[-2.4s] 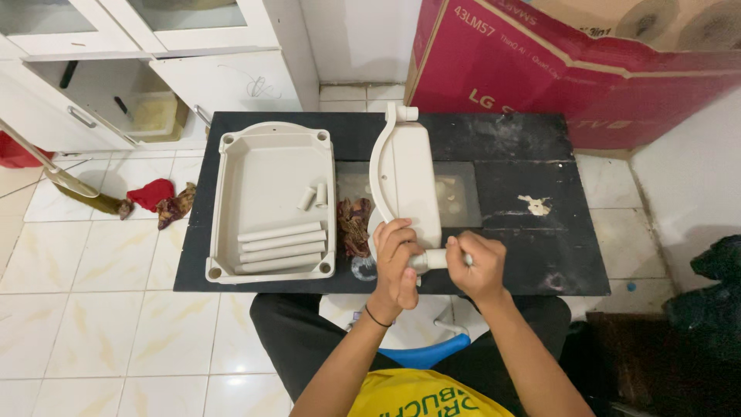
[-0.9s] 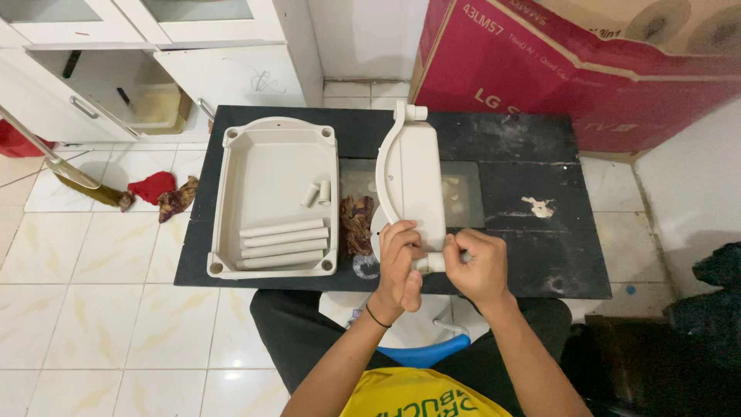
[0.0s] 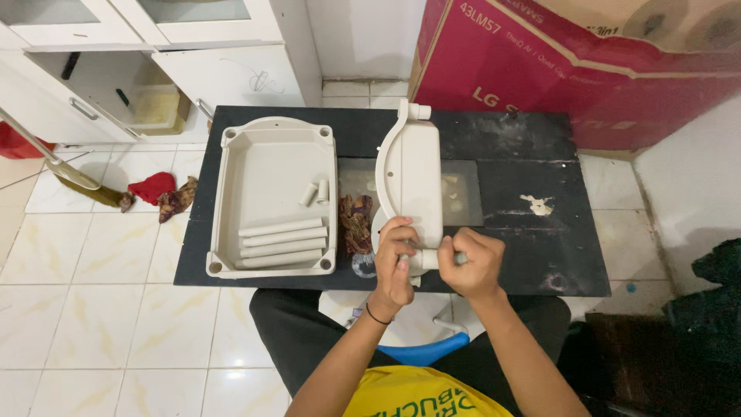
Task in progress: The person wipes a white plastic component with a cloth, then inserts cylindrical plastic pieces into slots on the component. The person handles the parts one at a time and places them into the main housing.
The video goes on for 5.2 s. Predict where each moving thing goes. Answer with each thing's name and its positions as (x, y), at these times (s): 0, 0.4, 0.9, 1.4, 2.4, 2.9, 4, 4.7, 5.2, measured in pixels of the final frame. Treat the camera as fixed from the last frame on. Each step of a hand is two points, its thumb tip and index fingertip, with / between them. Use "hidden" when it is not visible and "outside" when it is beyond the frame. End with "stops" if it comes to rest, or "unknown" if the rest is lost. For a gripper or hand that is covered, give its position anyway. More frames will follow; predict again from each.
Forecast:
white plastic tray with curved rim: (411, 188) (408, 190) (408, 183) (410, 184) (417, 192) (441, 218) (456, 204) (452, 186) (452, 186)
short white plastic tube: (442, 259) (437, 263) (441, 255) (437, 257) (421, 272) (392, 278) (382, 212) (376, 179) (376, 179)
left hand: (405, 260)/(412, 254) (407, 265)/(404, 250) (404, 256)/(405, 248) (414, 268)/(401, 249) (419, 225)/(382, 185) (418, 236)/(421, 185) (407, 250)/(368, 193) (402, 212)/(361, 176) (345, 228)/(337, 214)
right hand: (447, 236)/(458, 254) (444, 237)/(455, 252) (450, 235)/(459, 253) (444, 232)/(453, 250) (428, 254)/(439, 267) (454, 245)/(474, 216) (431, 231)/(457, 183) (309, 249)/(302, 222) (310, 224)/(304, 200)

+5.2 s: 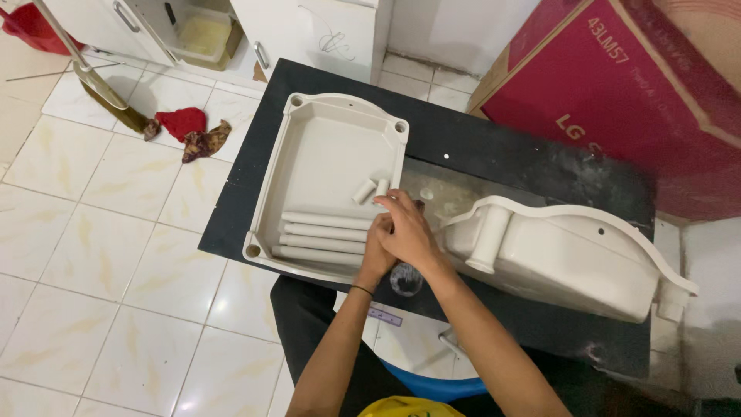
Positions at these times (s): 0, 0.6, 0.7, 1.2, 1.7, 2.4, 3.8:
white plastic tray with curved rim: (564, 261) (564, 261) (564, 261) (564, 261) (564, 261) (597, 250) (553, 257)
short white plastic tube: (489, 241) (489, 241) (489, 241) (489, 241) (489, 241) (523, 204) (472, 246)
short white plastic tube: (382, 189) (377, 187) (378, 188) (385, 180) (378, 187) hidden (611, 295)
left hand: (403, 235)/(398, 217) (363, 204)/(356, 184) (364, 203)/(356, 183) (364, 208)/(360, 184) (365, 215)/(360, 188) (528, 242)/(532, 215) (560, 267)/(574, 240)
right hand: (376, 228)/(376, 200) (384, 208)/(377, 183) (387, 206)/(379, 186) (388, 202)/(386, 193) (382, 197)/(381, 190) (444, 265)/(448, 246) (609, 306)/(620, 298)

